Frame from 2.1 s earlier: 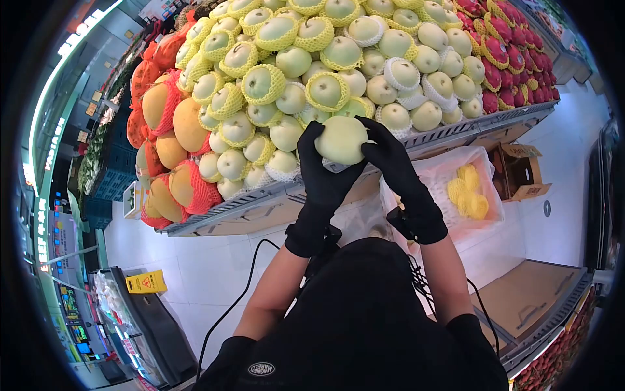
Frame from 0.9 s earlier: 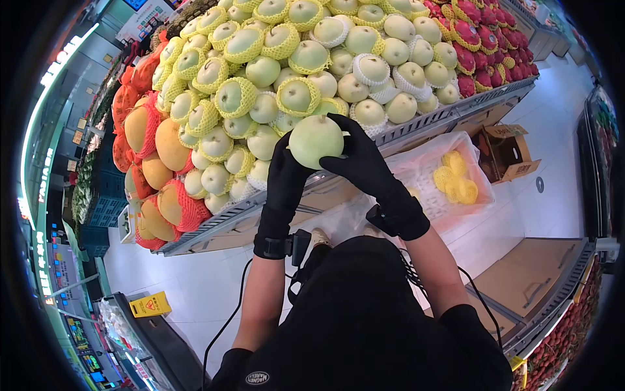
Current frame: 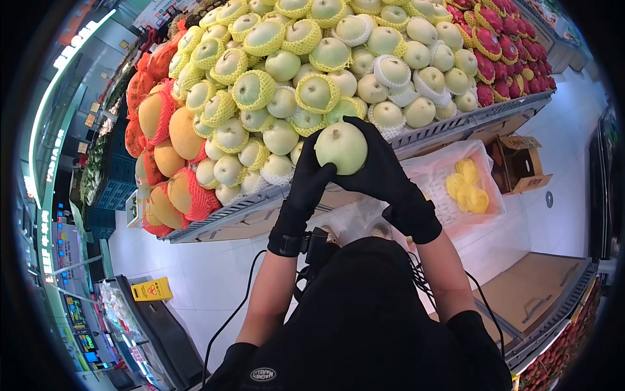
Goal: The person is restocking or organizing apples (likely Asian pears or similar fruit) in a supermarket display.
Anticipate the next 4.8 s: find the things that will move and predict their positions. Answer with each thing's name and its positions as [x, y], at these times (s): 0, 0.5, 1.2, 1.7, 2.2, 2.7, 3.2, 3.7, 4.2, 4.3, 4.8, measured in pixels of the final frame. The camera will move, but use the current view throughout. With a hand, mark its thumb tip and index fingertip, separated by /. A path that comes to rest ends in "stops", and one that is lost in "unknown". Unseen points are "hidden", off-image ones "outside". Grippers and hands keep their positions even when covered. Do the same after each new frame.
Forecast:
pale green melon: [341, 149] [342, 143] [339, 137] [336, 139] [321, 134] [330, 144] [344, 130] [333, 134] [342, 131] [342, 131] [324, 134]
left hand: [340, 169]/[323, 130] [365, 167]/[327, 121] [312, 134]/[337, 128] [310, 142]/[332, 131] [303, 150]/[310, 123] [334, 176]/[307, 120] [335, 159]/[318, 121] [321, 145]/[322, 129] [316, 141]/[316, 127] [319, 142]/[319, 128] [336, 157]/[327, 140]
right hand: [332, 177]/[348, 121] [340, 170]/[351, 117] [332, 161]/[345, 109] [331, 164]/[343, 110] [343, 147]/[347, 113] [338, 164]/[337, 121] [336, 155]/[354, 104] [353, 138]/[350, 112] [340, 149]/[357, 115] [337, 149]/[357, 114] [346, 144]/[345, 124]

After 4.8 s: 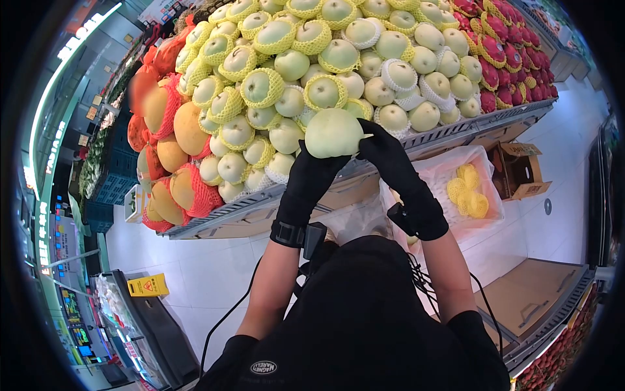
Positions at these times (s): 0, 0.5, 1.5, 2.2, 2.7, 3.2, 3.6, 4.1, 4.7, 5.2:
pale green melon: [334, 134] [348, 133] [357, 141] [374, 149] [393, 161] [369, 162] [347, 159] [341, 162] [337, 162] [343, 155]
left hand: [345, 157]/[336, 140] [333, 147]/[331, 135] [372, 163]/[346, 123] [379, 162]/[374, 134] [400, 185]/[393, 147] [369, 171]/[367, 154] [347, 165]/[345, 152] [341, 166]/[338, 157] [336, 165]/[335, 158] [342, 161]/[339, 148]
right hand: [356, 144]/[355, 124] [360, 144]/[364, 120] [356, 172]/[375, 121] [387, 173]/[395, 138] [420, 191]/[420, 181] [450, 206]/[452, 206] [468, 208]/[470, 208] [469, 195]/[471, 195] [438, 195]/[444, 192] [454, 192]/[458, 186]

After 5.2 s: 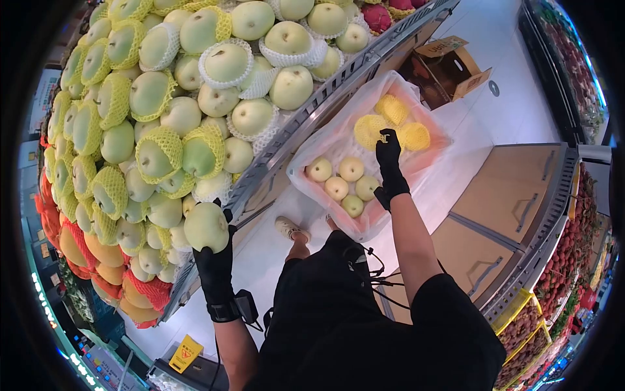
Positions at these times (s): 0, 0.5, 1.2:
pale green melon: [206, 227] [173, 249] [133, 274]
yellow foam net sleeve: [370, 131] [337, 122] [133, 242]
left hand: [203, 248]/[203, 210] [181, 275]/[176, 226] [140, 294]/[131, 257]
right hand: [379, 143]/[381, 133] [349, 136]/[353, 118] [136, 249]/[134, 239]

